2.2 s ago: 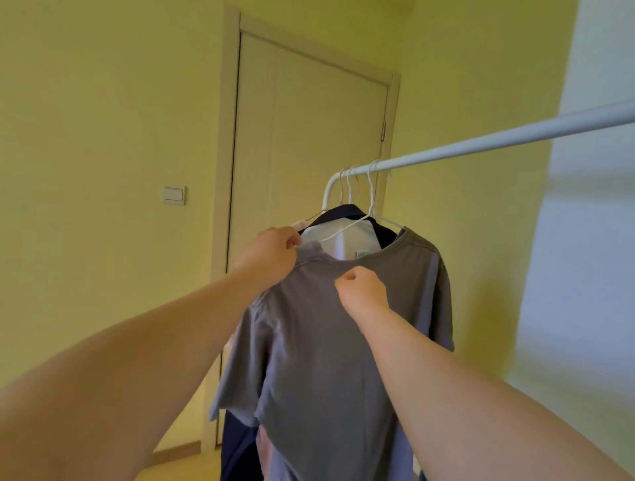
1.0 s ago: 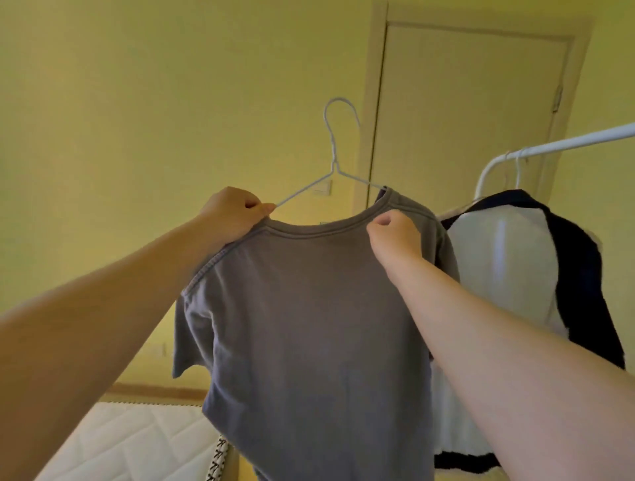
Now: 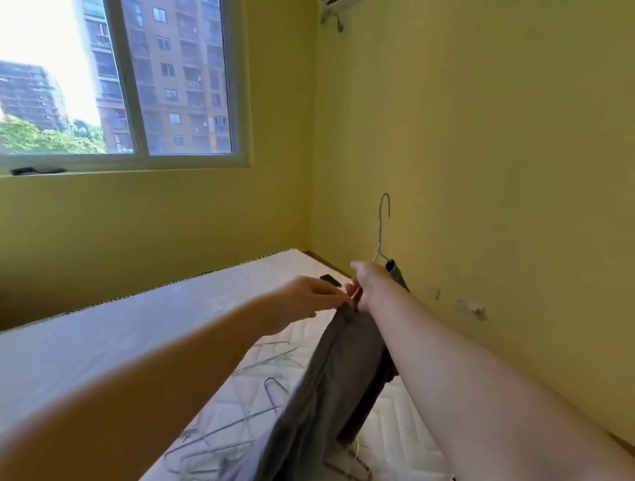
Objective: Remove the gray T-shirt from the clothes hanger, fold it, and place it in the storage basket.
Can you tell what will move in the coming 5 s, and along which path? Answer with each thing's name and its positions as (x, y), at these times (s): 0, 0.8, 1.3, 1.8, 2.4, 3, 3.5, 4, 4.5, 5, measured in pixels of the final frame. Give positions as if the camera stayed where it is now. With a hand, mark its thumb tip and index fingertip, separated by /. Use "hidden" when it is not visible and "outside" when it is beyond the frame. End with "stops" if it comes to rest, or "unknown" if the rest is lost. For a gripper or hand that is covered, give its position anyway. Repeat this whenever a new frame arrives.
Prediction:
gray printed T-shirt: (332, 382) (348, 355) (342, 348) (294, 358) (313, 409) (321, 428) (316, 427) (299, 431) (205, 470) outside
white wire hanger: (377, 264) (372, 238) (404, 254) (360, 241) (346, 344) (348, 377) (352, 388) stops
left hand: (344, 299)/(349, 302) (324, 231)/(322, 237) (278, 233)/(282, 236) (327, 251)/(325, 259) (327, 316)/(321, 323) (307, 359)/(305, 362) (305, 357)/(302, 359) (281, 332)/(276, 333) (161, 362)/(165, 362) (60, 307)/(99, 284)
right hand: (349, 267)/(348, 270) (348, 215)/(357, 232) (415, 224)/(407, 238) (395, 209)/(392, 220) (358, 299)/(352, 302) (363, 345)/(356, 346) (334, 364)/(331, 370) (285, 385)/(282, 377) (294, 385)/(291, 381) (319, 313)/(311, 320)

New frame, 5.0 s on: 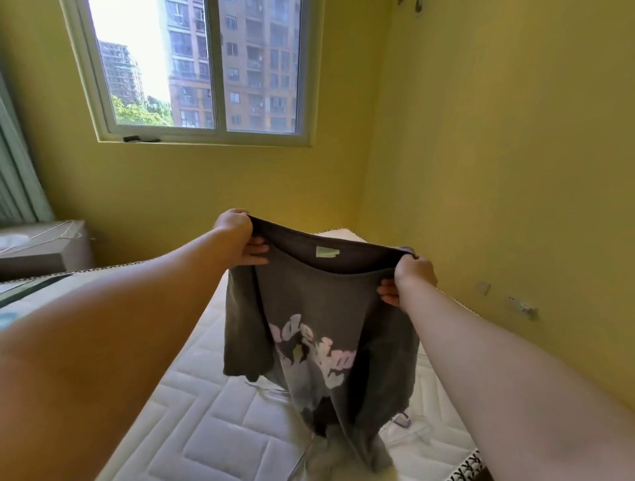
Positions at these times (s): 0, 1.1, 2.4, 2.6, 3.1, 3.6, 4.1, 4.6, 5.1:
gray printed T-shirt: (322, 342) outside (296, 390) (295, 402) (289, 394) (301, 419) (301, 419) (299, 425) (285, 435)
left hand: (238, 224)/(255, 215) (124, 119)/(112, 131) (261, 343)/(261, 340) (248, 369)/(234, 368) (213, 344)/(210, 343) (214, 389)/(208, 389) outside outside outside
right hand: (407, 255)/(398, 261) (444, 172)/(446, 189) (300, 338)/(307, 333) (287, 364)/(290, 361) (272, 371)/(275, 369) (264, 381)/(263, 381) outside outside outside

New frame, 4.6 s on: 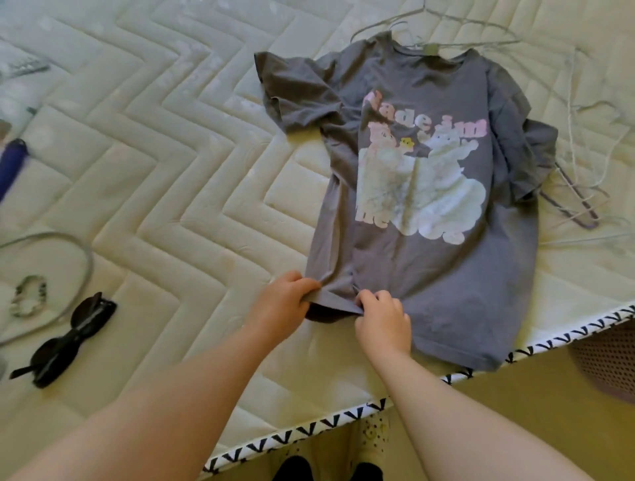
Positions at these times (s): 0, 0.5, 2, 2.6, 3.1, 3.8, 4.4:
gray printed T-shirt: (422, 198) (400, 207) (400, 203) (394, 207) (392, 200) (386, 199) (412, 210)
left hand: (305, 288)/(318, 278) (281, 319)/(275, 292) (313, 311)/(309, 304) (337, 322)/(344, 304) (277, 298)/(293, 284) (322, 310)/(316, 302) (328, 313)/(341, 299)
right hand: (365, 308)/(357, 295) (386, 329)/(388, 300) (628, 400)/(612, 390) (506, 372)/(505, 359) (387, 335)/(391, 327) (432, 361)/(440, 362) outside/(632, 391)

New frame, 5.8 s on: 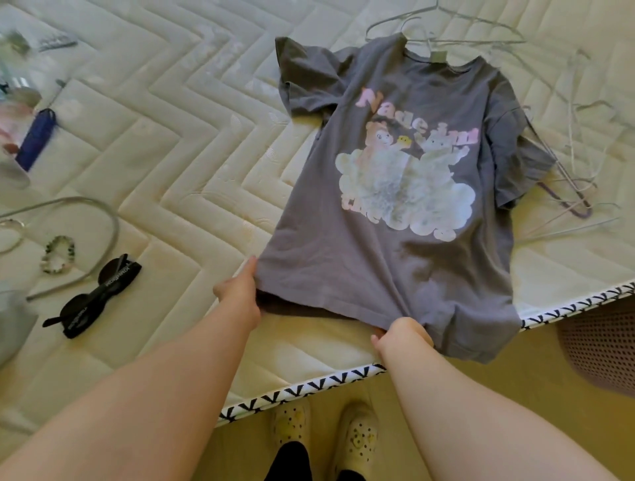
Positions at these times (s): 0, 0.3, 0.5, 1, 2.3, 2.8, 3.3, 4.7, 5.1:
gray printed T-shirt: (402, 193) (414, 195) (414, 198) (414, 197) (425, 200) (434, 202) (450, 192) (482, 151) (488, 146)
left hand: (259, 257)/(250, 277) (269, 271)/(262, 280) (322, 299)/(301, 252) (237, 292)/(236, 278) (439, 312)/(431, 293) (452, 324)/(435, 308) (502, 177)/(499, 180) (548, 153)/(536, 143) (583, 131)/(563, 121)

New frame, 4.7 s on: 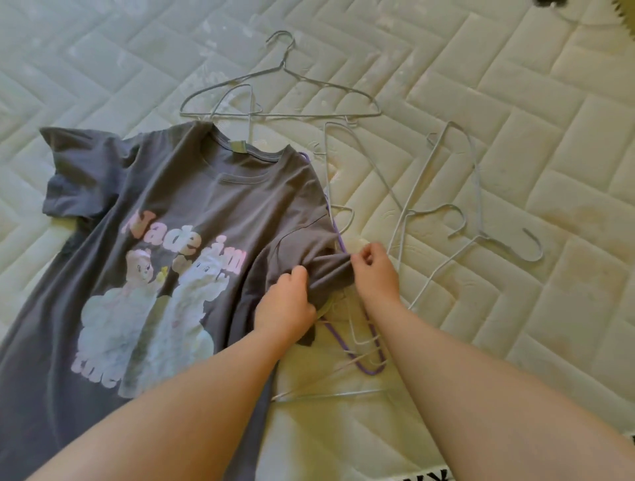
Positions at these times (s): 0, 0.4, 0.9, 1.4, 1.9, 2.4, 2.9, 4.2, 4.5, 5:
gray printed T-shirt: (159, 317) (172, 309) (164, 310) (142, 297) (92, 258) (133, 253) (112, 259) (27, 334) (34, 334) (38, 341)
left hand: (308, 298)/(304, 278) (361, 271)/(355, 247) (384, 296)/(362, 247) (140, 203)/(159, 200) (4, 152)/(30, 147) (47, 180)/(59, 179) (68, 246)/(70, 240) outside outside outside
right hand: (357, 251)/(359, 261) (409, 251)/(424, 263) (372, 243)/(374, 243) (166, 158)/(188, 162) (12, 116)/(45, 114) (175, 172)/(189, 162) (127, 257)/(131, 263) outside/(0, 478) outside/(34, 473) outside

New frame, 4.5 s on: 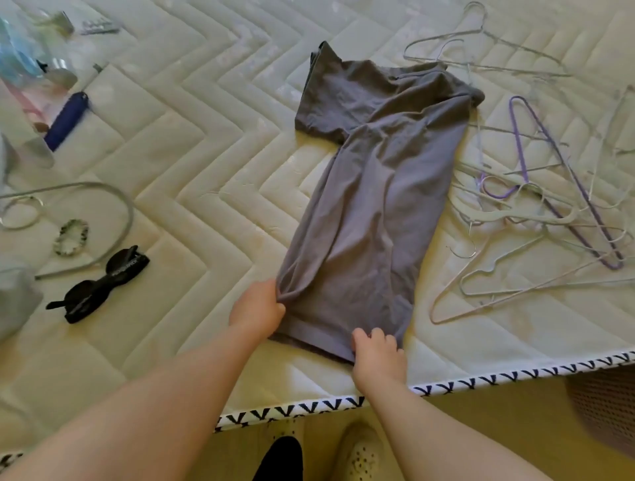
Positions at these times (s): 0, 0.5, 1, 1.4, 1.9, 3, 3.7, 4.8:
gray printed T-shirt: (372, 208) (380, 213) (373, 216) (370, 230) (378, 265) (385, 214) (387, 195) (385, 185)
left hand: (276, 299)/(276, 295) (281, 295)/(274, 306) (279, 284)/(260, 285) (300, 341)/(289, 331) (317, 263)/(305, 267) (330, 106)/(297, 111) (316, 110)/(296, 113) (347, 76)/(333, 71)
right hand: (364, 352)/(355, 336) (398, 371)/(384, 360) (390, 367)/(391, 354) (399, 382)/(395, 382) (410, 321)/(424, 311) (433, 102)/(428, 91) (446, 97)/(466, 83) (388, 117)/(390, 114)

